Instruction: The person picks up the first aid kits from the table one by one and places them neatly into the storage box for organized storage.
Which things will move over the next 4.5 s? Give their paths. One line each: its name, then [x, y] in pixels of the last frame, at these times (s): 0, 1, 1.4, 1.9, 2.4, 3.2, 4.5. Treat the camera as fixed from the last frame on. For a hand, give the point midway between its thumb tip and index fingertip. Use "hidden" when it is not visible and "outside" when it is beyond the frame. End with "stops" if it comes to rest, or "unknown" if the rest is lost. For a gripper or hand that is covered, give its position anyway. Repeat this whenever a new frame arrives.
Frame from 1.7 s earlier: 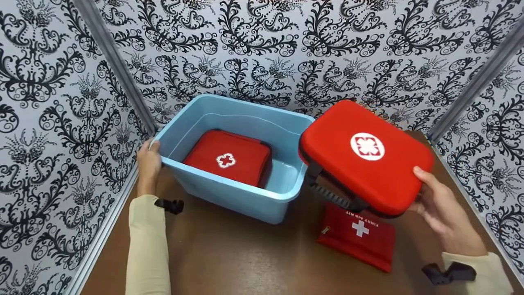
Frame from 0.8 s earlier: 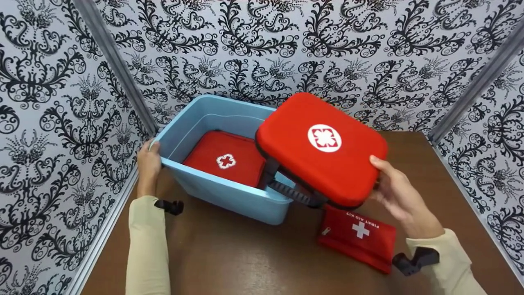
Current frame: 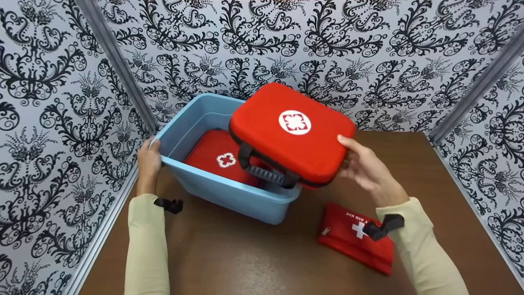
red hard first aid case with black handle: [292, 130] [252, 121] [234, 120] [223, 126] [221, 135] [215, 141] [220, 148]
right hand: [336, 140] [293, 123] [271, 120] [256, 124] [252, 131] [244, 135] [249, 152]

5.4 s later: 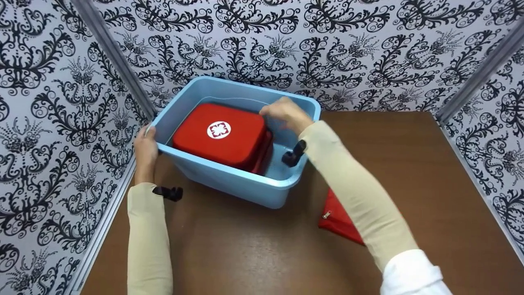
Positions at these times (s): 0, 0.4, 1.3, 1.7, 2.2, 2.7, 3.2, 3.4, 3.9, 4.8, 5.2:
flat red first aid zipper pouch: [342, 221] [342, 221] [342, 221] [342, 221] [342, 221] [342, 221] [342, 221] [360, 225] [354, 225] [353, 215] [355, 199]
right hand: [264, 116] [286, 102] [334, 133] [349, 155] [366, 179] [370, 200] [369, 208] [368, 209] [365, 212] [369, 204] [373, 194]

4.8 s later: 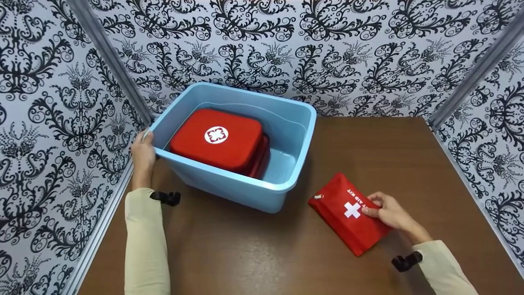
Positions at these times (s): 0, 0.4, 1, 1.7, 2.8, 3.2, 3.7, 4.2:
flat red first aid zipper pouch: [349, 214] [351, 198] [350, 180] [338, 169] [294, 142] [276, 138] [244, 129] [226, 126]
right hand: [365, 208] [368, 197] [370, 184] [357, 171] [311, 150] [292, 142] [263, 131] [240, 130]

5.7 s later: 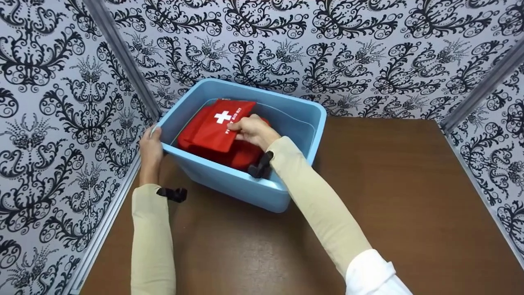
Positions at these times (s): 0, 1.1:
right hand: [229, 126] [239, 130]

